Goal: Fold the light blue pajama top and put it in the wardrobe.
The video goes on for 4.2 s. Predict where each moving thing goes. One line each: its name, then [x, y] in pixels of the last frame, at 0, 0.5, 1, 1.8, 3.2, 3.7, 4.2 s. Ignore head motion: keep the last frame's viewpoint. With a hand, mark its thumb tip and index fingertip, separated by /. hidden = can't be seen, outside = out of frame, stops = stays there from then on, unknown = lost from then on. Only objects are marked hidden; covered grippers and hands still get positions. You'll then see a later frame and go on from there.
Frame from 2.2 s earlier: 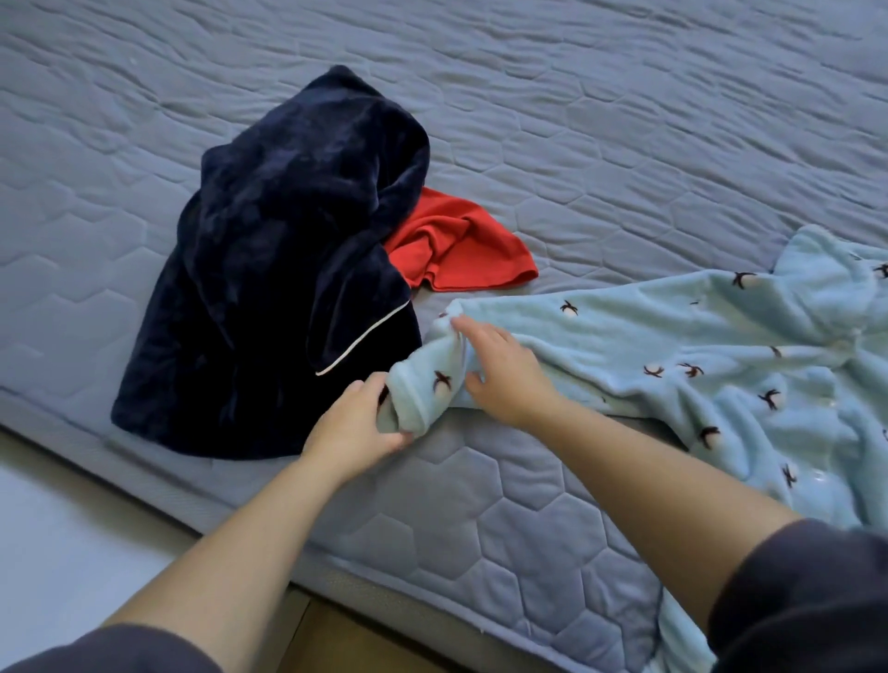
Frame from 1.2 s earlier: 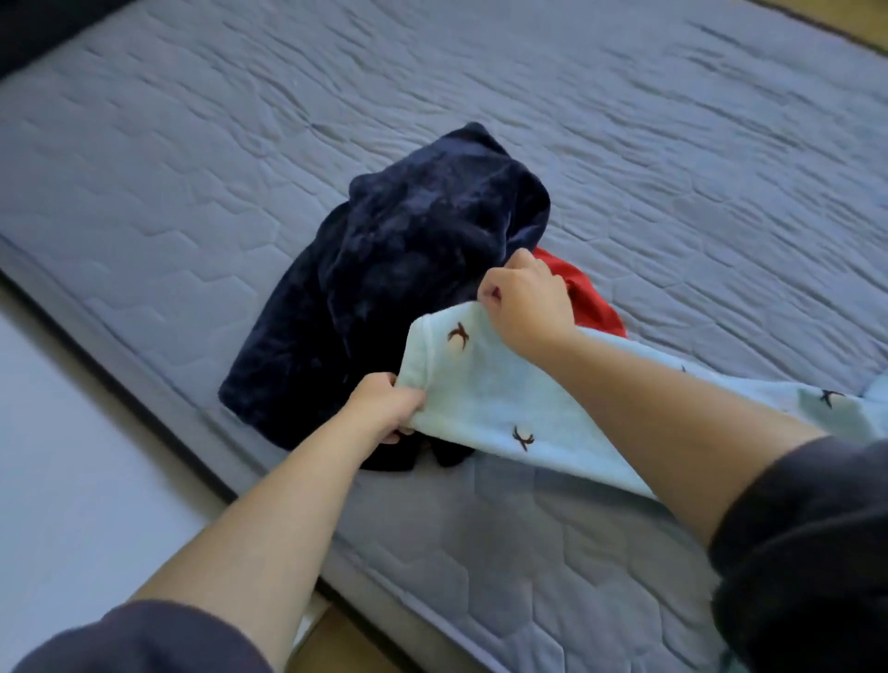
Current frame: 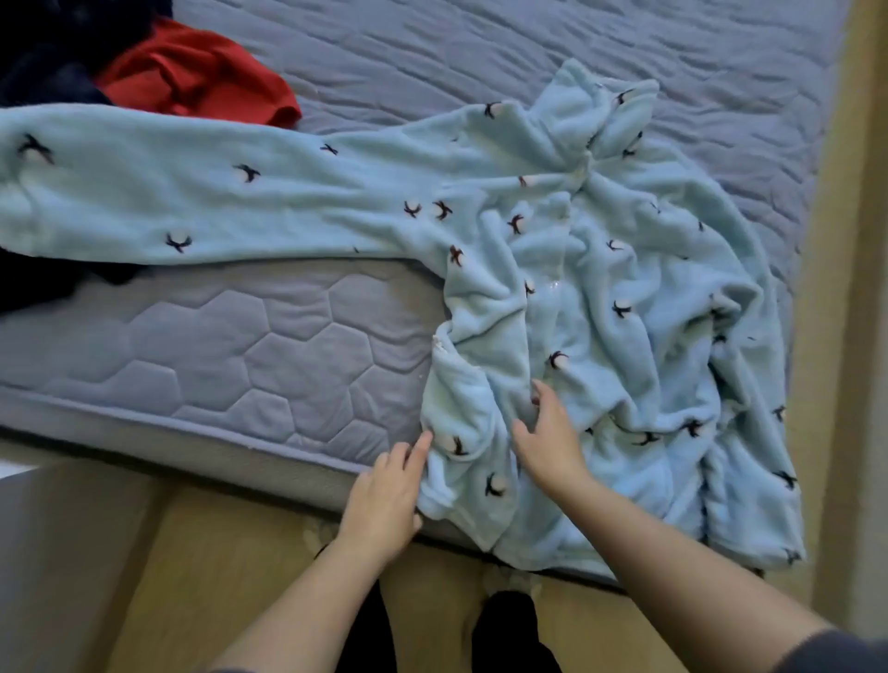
light blue pajama top: [559, 298] [539, 311] [532, 303] [550, 338] [540, 367] [552, 383] [539, 356]
left hand: [421, 525]/[427, 433] [267, 565]/[259, 572] [313, 517]/[311, 506] [351, 516]/[341, 501] [387, 554]/[364, 542] [360, 626]/[372, 633] [454, 592]/[418, 563]
right hand: [514, 416]/[531, 376] [457, 536]/[455, 531] [540, 547]/[580, 529] [671, 520]/[666, 501] [544, 595]/[539, 591] [547, 672]/[544, 662] [497, 610]/[498, 618]

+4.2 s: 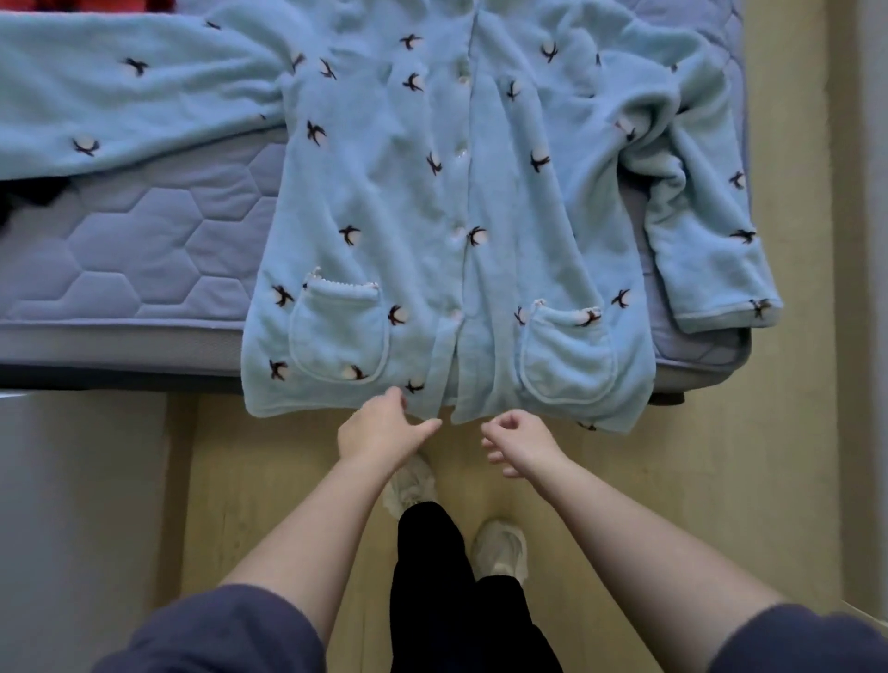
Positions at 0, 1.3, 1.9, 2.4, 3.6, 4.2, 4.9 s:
light blue pajama top: [462, 160] [472, 151] [589, 61] [608, 24] outside [666, 9] outside
left hand: [438, 413]/[402, 402] [550, 258]/[543, 271] [765, 119]/[735, 123] [712, 43]/[697, 35] [739, 49]/[732, 47] [755, 76]/[719, 34] outside
right hand: [484, 422]/[487, 428] [731, 242]/[740, 224] outside outside outside outside outside

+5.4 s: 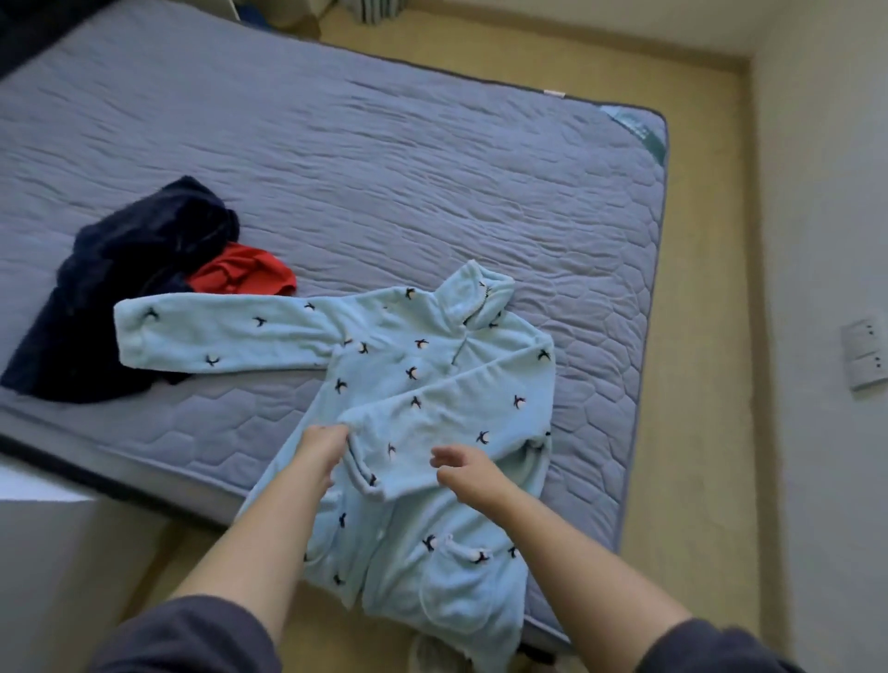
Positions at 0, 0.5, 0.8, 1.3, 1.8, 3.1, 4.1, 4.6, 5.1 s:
left hand: [347, 431]/[342, 427] [351, 472]/[355, 474] [343, 445]/[343, 432] [345, 436]/[335, 441] [349, 438]/[341, 446] [456, 417]/[456, 390] [456, 393]/[446, 386] [412, 426]/[398, 424] [361, 478]/[353, 466]
right hand: [441, 472]/[431, 448] [488, 499]/[483, 497] [470, 466]/[470, 459] [509, 434]/[522, 416] [530, 469]/[539, 451] [522, 388]/[543, 366] [533, 407]/[535, 418] [543, 451]/[546, 459] [549, 476]/[550, 487]

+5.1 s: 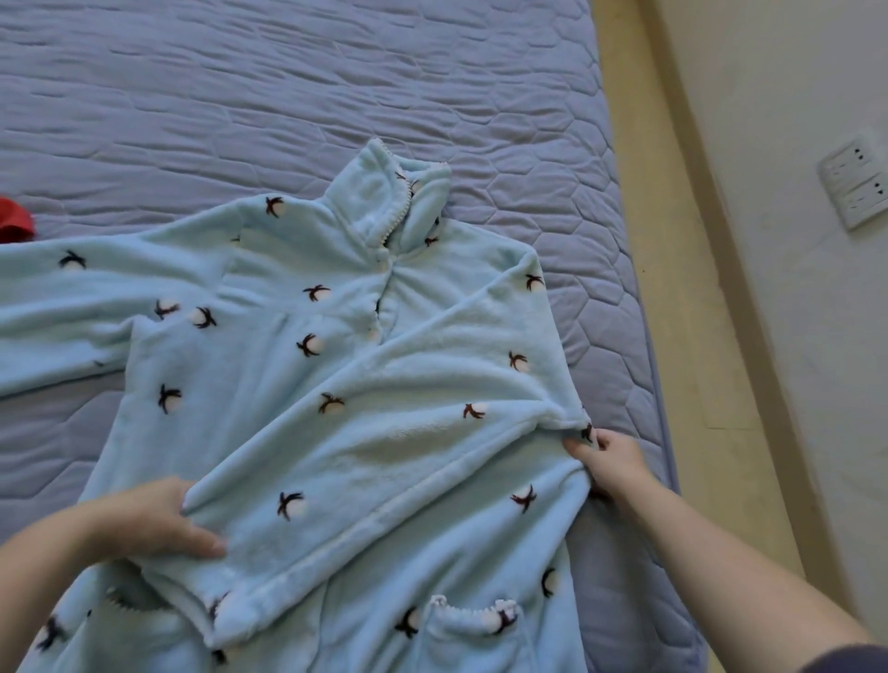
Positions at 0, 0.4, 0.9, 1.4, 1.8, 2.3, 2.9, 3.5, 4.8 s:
light blue pajama top: [358, 416] [359, 412] [362, 415] [355, 414] [353, 418] [349, 410] [355, 408] [364, 393] [367, 402]
left hand: [234, 563]/[223, 532] [226, 549]/[243, 546] [260, 504]/[219, 428] [443, 418]/[427, 381] [407, 420]/[392, 377] [400, 375]/[390, 330] [358, 296]/[341, 254] [351, 299]/[339, 262] [431, 181]/[422, 149]
right hand: [564, 438]/[569, 453] [572, 424]/[579, 401] [585, 403]/[589, 360] [483, 376]/[496, 329] [545, 375]/[556, 338] [514, 345]/[520, 301] [430, 211]/[447, 173] [401, 167]/[397, 166] [516, 251]/[514, 266]

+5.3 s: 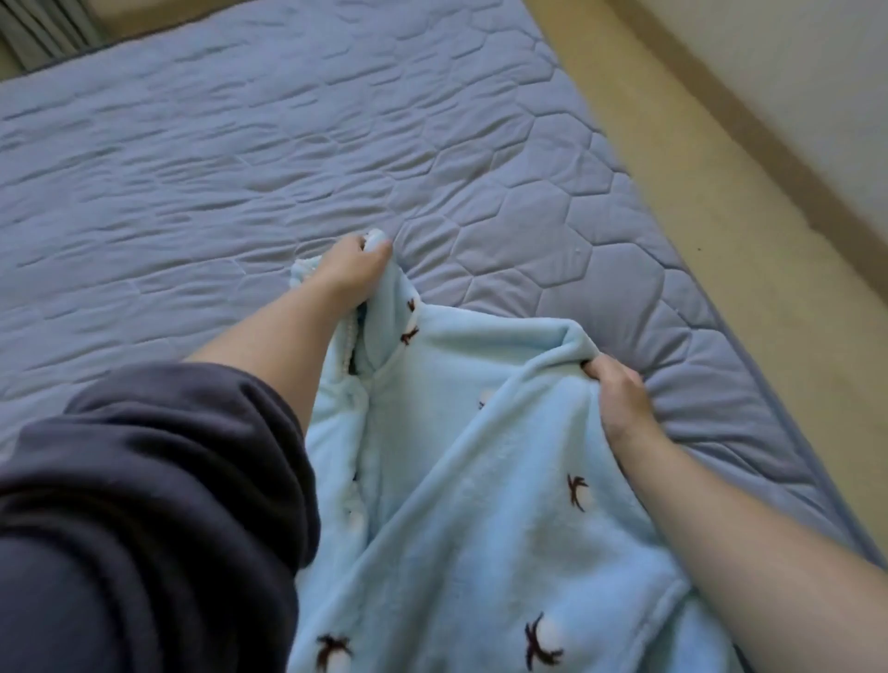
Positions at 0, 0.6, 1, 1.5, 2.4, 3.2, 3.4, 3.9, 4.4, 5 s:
light blue pajama top: [388, 569] [372, 590] [369, 605] [367, 603] outside outside outside outside outside [391, 643]
left hand: [381, 242]/[374, 259] [248, 296]/[250, 307] [370, 268]/[359, 264] [335, 262]/[307, 267] outside outside unknown
right hand: [585, 364]/[571, 366] [572, 360]/[560, 371] [563, 359]/[550, 368] [562, 363]/[550, 374] outside outside unknown

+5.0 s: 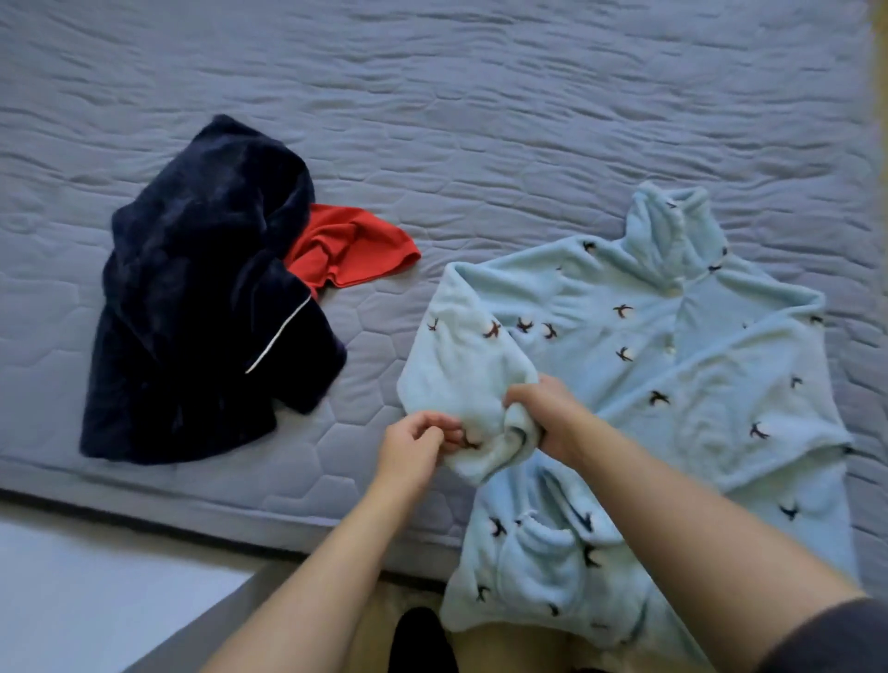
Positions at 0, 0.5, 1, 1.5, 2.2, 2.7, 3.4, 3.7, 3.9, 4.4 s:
light blue pajama top: [659, 409] [628, 409] [633, 405] [669, 418] [664, 416] [644, 392] [639, 395] [626, 371] [617, 361] [625, 391]
left hand: [433, 439]/[454, 429] [680, 466]/[686, 473] [566, 366]/[576, 370] [539, 345]/[541, 331] [495, 418]/[488, 407] [478, 484]/[473, 491] [466, 636]/[465, 633] [484, 640]/[475, 624] [485, 622]/[469, 599] outside
right hand: [506, 405]/[494, 391] [843, 532]/[808, 508] [681, 400]/[686, 367] [546, 260]/[560, 264] [546, 342]/[541, 307] [543, 456]/[529, 428] [731, 672]/[735, 650] outside outside outside

